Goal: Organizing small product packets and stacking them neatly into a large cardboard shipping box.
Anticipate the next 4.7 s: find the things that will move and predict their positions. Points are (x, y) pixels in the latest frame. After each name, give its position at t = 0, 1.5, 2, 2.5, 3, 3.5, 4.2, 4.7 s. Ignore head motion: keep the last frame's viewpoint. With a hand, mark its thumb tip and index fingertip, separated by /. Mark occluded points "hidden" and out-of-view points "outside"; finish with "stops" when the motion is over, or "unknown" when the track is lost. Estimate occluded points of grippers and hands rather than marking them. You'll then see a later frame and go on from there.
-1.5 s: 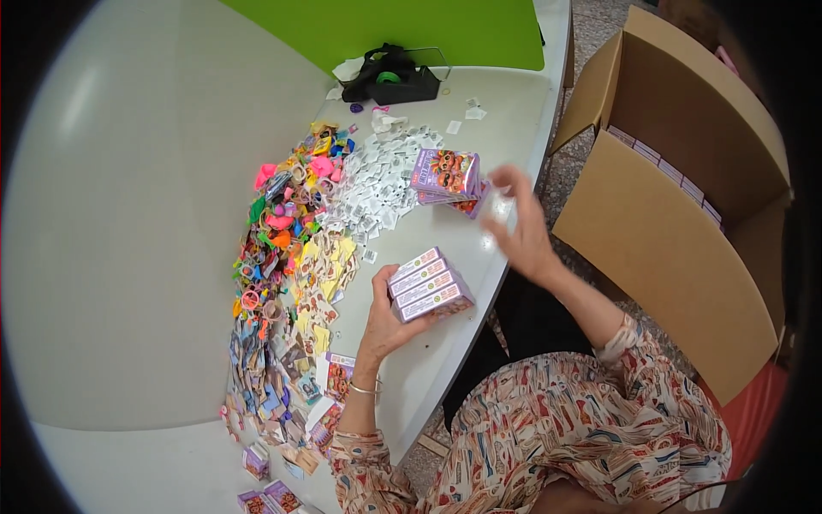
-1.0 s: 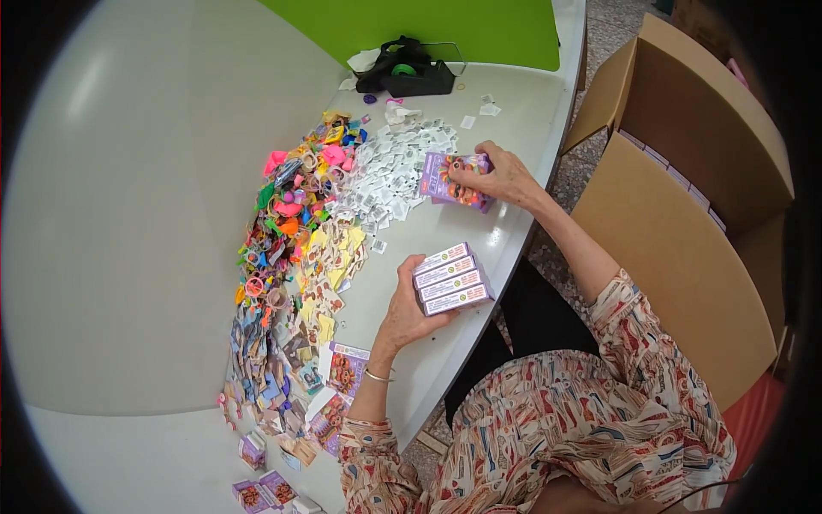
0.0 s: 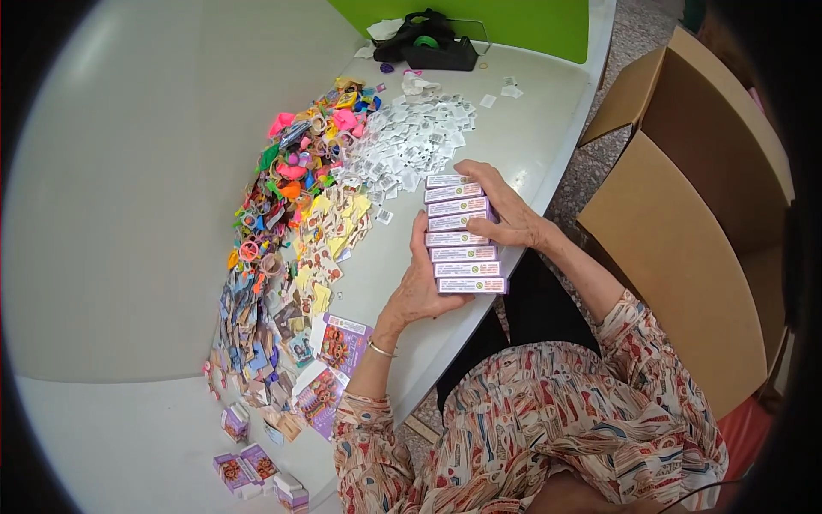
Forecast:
row of purple product boxes: (462, 236) (456, 219) (470, 218) (468, 219) (466, 220) (457, 223) (553, 164) (761, 190)
left hand: (471, 296)/(424, 214) (458, 280)/(420, 220) (473, 282)/(447, 214) (467, 281)/(457, 216) (474, 286)/(433, 238) (439, 281)/(421, 265) (487, 242)/(473, 199) (738, 183)/(730, 172)
right hand: (467, 224)/(461, 179) (477, 189)/(483, 158) (500, 206)/(481, 153) (487, 236)/(483, 155) (482, 253)/(483, 159) (468, 249)/(497, 165) (578, 220)/(631, 135) (767, 201)/(778, 197)

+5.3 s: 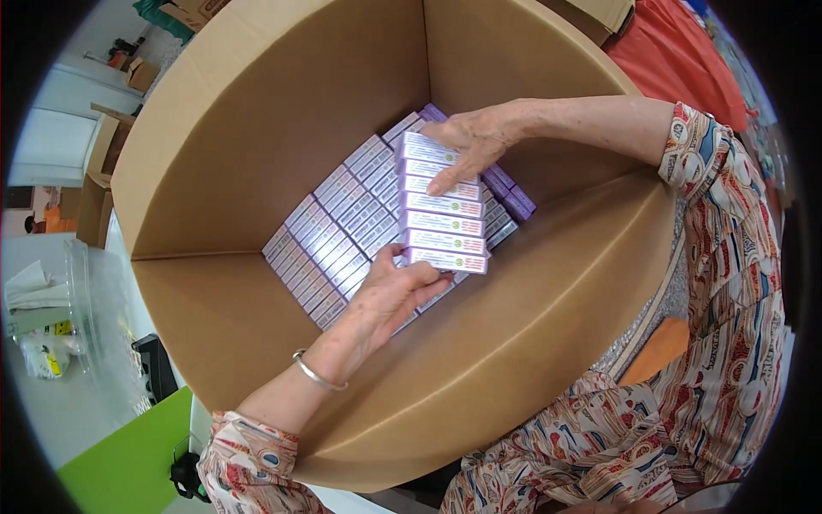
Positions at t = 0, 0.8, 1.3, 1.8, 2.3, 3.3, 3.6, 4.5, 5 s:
row of purple product boxes: (442, 203) (493, 186) (493, 194) (495, 192) (494, 191) (494, 202) (495, 200) (495, 212) (492, 213)
left hand: (436, 269)/(413, 247) (507, 235)/(502, 226) (511, 247)/(490, 242) (517, 242)/(490, 240) (528, 226)/(502, 241) (515, 246)/(494, 246) (507, 248)/(499, 231) (458, 202)/(458, 182) (455, 194)/(458, 183)
right hand: (435, 200)/(435, 150) (473, 185)/(480, 135) (474, 192)/(470, 142) (472, 189)/(466, 147) (470, 201)/(469, 171) (463, 202)/(460, 166) (460, 183)/(463, 155) (480, 186)/(503, 189) (496, 183)/(498, 212)

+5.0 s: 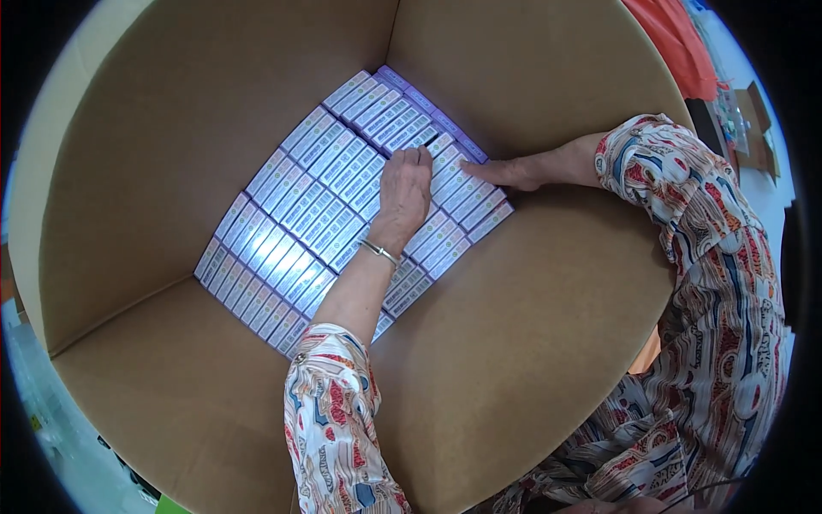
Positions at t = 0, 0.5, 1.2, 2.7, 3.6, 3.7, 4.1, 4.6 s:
row of purple product boxes: (467, 193) (462, 192) (473, 180) (451, 188) (451, 188) (451, 188) (451, 188) hidden
left hand: (420, 172)/(422, 159) (415, 176)/(411, 154) (489, 212)/(484, 189) (451, 212)/(435, 164) (446, 215)/(430, 168) (450, 218)/(442, 170) outside outside
right hand: (467, 156)/(464, 186) (438, 154)/(458, 174) (442, 122)/(448, 124) (366, 97)/(388, 101) (352, 134)/(392, 113) (374, 128)/(402, 106) (272, 110)/(276, 91) outside

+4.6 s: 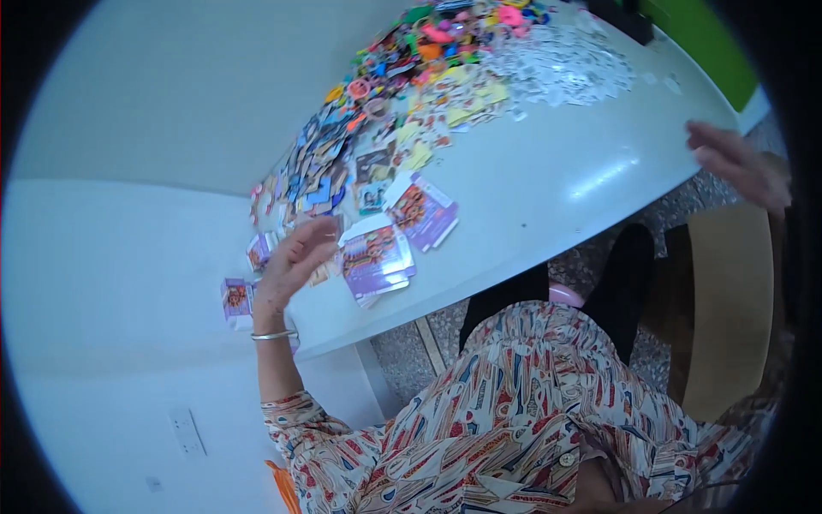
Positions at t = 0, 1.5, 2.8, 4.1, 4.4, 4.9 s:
purple cartoon-printed carton: (420, 211) (486, 208) (511, 237) (531, 163) stops
purple cartoon-printed carton: hidden hidden (415, 210) (430, 217) (459, 211) (475, 223)
left hand: (336, 249)/(334, 223) (455, 213)/(430, 175) (477, 215)/(481, 199) (442, 231)/(416, 200) (447, 196)/(441, 189) (457, 220)/(448, 192)
right hand: (699, 153)/(692, 127) (478, 241)/(486, 211) (507, 266)/(512, 235) (514, 183)/(553, 136) (457, 251)/(482, 187) (470, 253)/(487, 203)

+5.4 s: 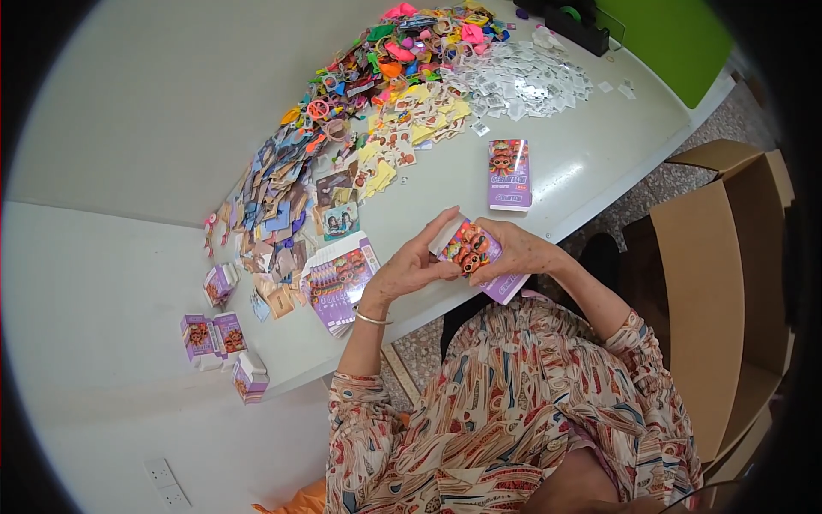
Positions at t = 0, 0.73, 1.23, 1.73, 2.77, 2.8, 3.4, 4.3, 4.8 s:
purple cartoon-printed carton: (478, 254) (489, 255) (499, 261) (502, 259) (475, 225) (479, 222) (470, 226) (470, 220) (484, 226)
teal photo card: (339, 220) (339, 220) (339, 220) (339, 220) (339, 220) (339, 220) (339, 220) (343, 162) hidden
left hand: (460, 264)/(453, 210) (450, 241)/(453, 224) (460, 247)/(465, 233) (458, 243)/(462, 227) (356, 165)/(351, 165) (364, 161)/(360, 161) (424, 204)/(425, 186) (313, 164)/(314, 163) (457, 195)/(460, 185)
right hand: (473, 283)/(469, 249) (476, 281)/(473, 247) (483, 280)/(479, 251) (498, 243)/(493, 225) (471, 261)/(491, 210) (472, 258)/(493, 210) (470, 258)/(491, 200) (469, 252)/(491, 199) (479, 257)/(500, 204)

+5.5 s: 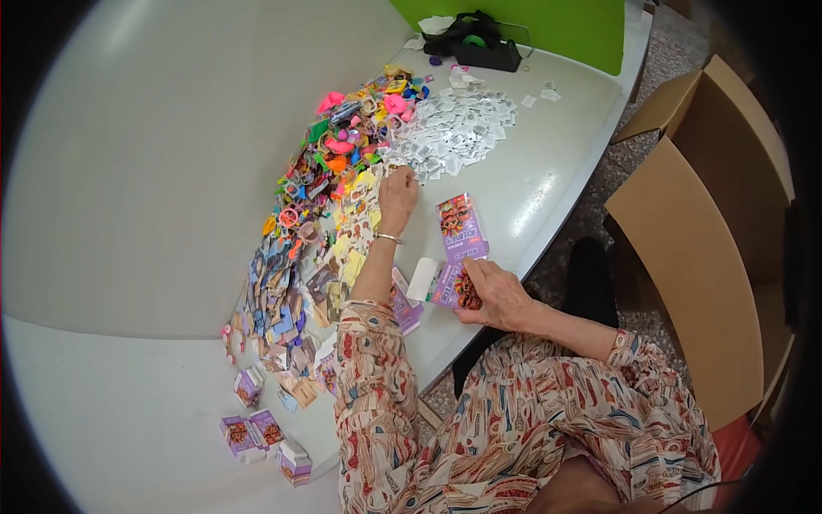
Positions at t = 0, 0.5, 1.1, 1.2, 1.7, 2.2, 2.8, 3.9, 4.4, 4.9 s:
purple cartoon-printed carton: (456, 285) (452, 279) (450, 254) (451, 262) (462, 242) (467, 241) (444, 242) (466, 248) (471, 255) (476, 259)
left hand: (417, 180)/(415, 179) (420, 179)/(417, 181) (396, 204)/(395, 208) (397, 212)/(396, 213) (412, 209)/(413, 205) (447, 244)/(453, 230) (430, 245)/(428, 230) (466, 255)/(456, 232) (460, 249)/(461, 234) (459, 247)/(460, 237)
right hand: (463, 311)/(468, 261) (455, 304)/(461, 269) (448, 286)/(458, 261) (449, 290)/(458, 262) (462, 275)/(479, 231) (468, 275)/(482, 221) (449, 271)/(463, 200) (471, 278)/(466, 215) (476, 282)/(472, 217) (480, 287)/(477, 220)

